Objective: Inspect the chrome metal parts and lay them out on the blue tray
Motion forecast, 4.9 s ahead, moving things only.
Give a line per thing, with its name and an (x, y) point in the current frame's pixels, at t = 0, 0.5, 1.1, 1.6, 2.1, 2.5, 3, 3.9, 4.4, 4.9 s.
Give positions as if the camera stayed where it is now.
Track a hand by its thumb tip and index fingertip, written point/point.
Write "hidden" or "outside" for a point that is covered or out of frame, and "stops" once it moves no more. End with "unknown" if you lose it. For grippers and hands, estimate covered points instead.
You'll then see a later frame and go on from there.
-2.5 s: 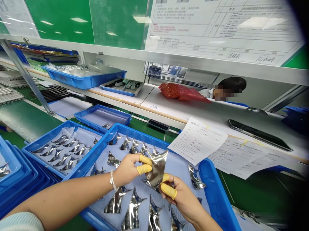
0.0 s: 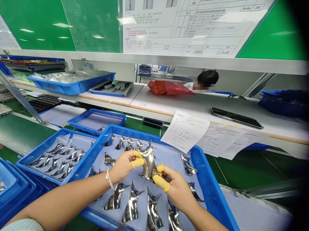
chrome metal part: (149, 162) (165, 156) (166, 156) (169, 158) stops
chrome metal part: hidden (152, 153) (152, 151) (161, 153) (164, 164) (160, 173) (153, 167) (150, 157) (152, 160) (151, 160)
left hand: (145, 161)/(143, 162) (145, 157)/(146, 157) (153, 166)/(155, 160) (156, 152)/(156, 153) (155, 175)/(156, 162) (156, 181)/(155, 175) (150, 159)/(146, 162) (147, 157)/(147, 156) stops
right hand: (153, 177)/(155, 180) (167, 157)/(169, 166) (164, 162)/(167, 161) (168, 153)/(167, 160) (163, 172)/(166, 179) (160, 179)/(156, 179) (164, 175)/(159, 185) (153, 171)/(153, 177) (158, 175)/(158, 183) (155, 179)/(157, 183)

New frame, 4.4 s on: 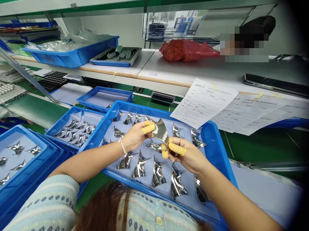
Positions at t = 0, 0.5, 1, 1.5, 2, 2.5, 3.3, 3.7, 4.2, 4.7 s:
chrome metal part: (160, 131) (159, 131) (168, 124) (166, 126) stops
chrome metal part: (148, 120) (148, 120) (148, 120) (148, 120) (147, 123) (173, 127) (166, 137) (167, 137) (163, 136) (162, 134)
left hand: (155, 126)/(153, 129) (156, 128)/(153, 129) (151, 124)/(152, 124) (143, 130)/(146, 127) (141, 129)/(141, 129) (159, 134)/(158, 136) (159, 143)/(157, 138) (160, 144)/(156, 139) (158, 132)/(152, 133) (158, 131)/(153, 134)
right hand: (166, 144)/(165, 151) (163, 148)/(164, 151) (172, 132)/(173, 136) (169, 137)/(168, 136) (164, 136)/(166, 136) (170, 129)/(165, 133) (163, 145)/(165, 148) (163, 144)/(162, 145) (170, 145)/(165, 143) (170, 141)/(167, 142)

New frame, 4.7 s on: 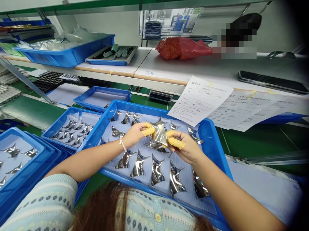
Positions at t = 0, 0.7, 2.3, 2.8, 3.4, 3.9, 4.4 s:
chrome metal part: (159, 133) (157, 130) hidden hidden hidden (148, 124) (148, 124)
chrome metal part: (135, 118) (135, 118) hidden hidden (168, 139) (161, 140) (158, 145)

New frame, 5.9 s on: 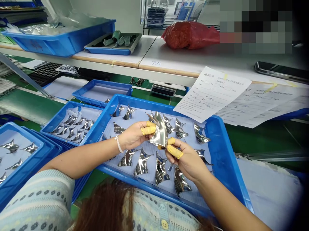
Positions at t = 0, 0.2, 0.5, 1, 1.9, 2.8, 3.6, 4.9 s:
chrome metal part: (159, 131) (159, 131) (155, 126) (138, 120) (137, 116) stops
chrome metal part: (128, 113) (128, 113) (128, 113) (130, 111) (134, 105) (120, 122) (118, 120) (118, 122)
left hand: (157, 129)/(152, 132) (157, 130)/(153, 132) (154, 123)/(150, 126) (145, 115)/(142, 113) (130, 113)/(132, 113) (112, 126)/(118, 125) (118, 118)/(119, 121) (113, 122)/(117, 126)
right hand: (167, 145)/(166, 149) (166, 145)/(166, 149) (167, 140)/(165, 137) (166, 138)/(164, 135) (150, 132)/(148, 132) (125, 134)/(124, 136) (122, 130)/(122, 135) (123, 128)/(130, 134)

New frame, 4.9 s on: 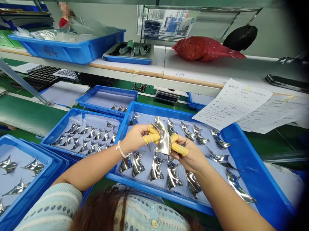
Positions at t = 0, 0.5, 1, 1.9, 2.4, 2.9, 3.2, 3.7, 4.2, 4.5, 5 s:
chrome metal part: (163, 137) (148, 120) (146, 123) stops
chrome metal part: (135, 119) hidden hidden (164, 110) (171, 130) (175, 133) (177, 136) (178, 139) (174, 131) (177, 135) (179, 144)
left hand: (161, 137)/(156, 141) (153, 116)/(150, 117) (144, 118)/(142, 115) (154, 117)/(155, 119) (166, 132)/(167, 130) (171, 139)/(166, 135) (171, 142)/(166, 138) (170, 143)/(170, 139) (169, 137)/(165, 135) (170, 140)/(168, 136) (172, 146)/(171, 140)
right hand: (172, 144)/(171, 148) (181, 129)/(177, 126) (180, 130)/(177, 128) (182, 130)/(175, 126) (175, 137)/(174, 134) (174, 142)/(172, 139) (176, 144)/(175, 146) (176, 145)/(173, 144) (182, 137)/(180, 130) (189, 132)/(184, 127) (190, 146)/(172, 143)

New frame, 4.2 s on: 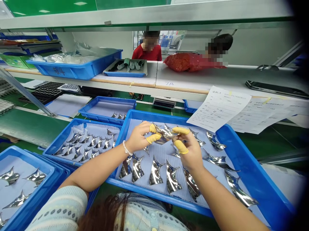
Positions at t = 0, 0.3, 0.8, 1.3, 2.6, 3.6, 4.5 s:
chrome metal part: (166, 133) (168, 136) (169, 143) (169, 145) (162, 138) (163, 132) (167, 136)
left hand: (161, 138)/(159, 137) (162, 140)/(162, 138) (165, 146)/(165, 142) (166, 145)/(165, 143) (162, 132)/(157, 136) (157, 130)/(155, 135) (161, 135)/(160, 134)
right hand: (173, 138)/(172, 133) (180, 134)/(176, 130) (179, 145)/(166, 144) (189, 162)/(174, 150) (174, 141)/(168, 145) (171, 140)/(170, 146) (178, 145)/(172, 150)

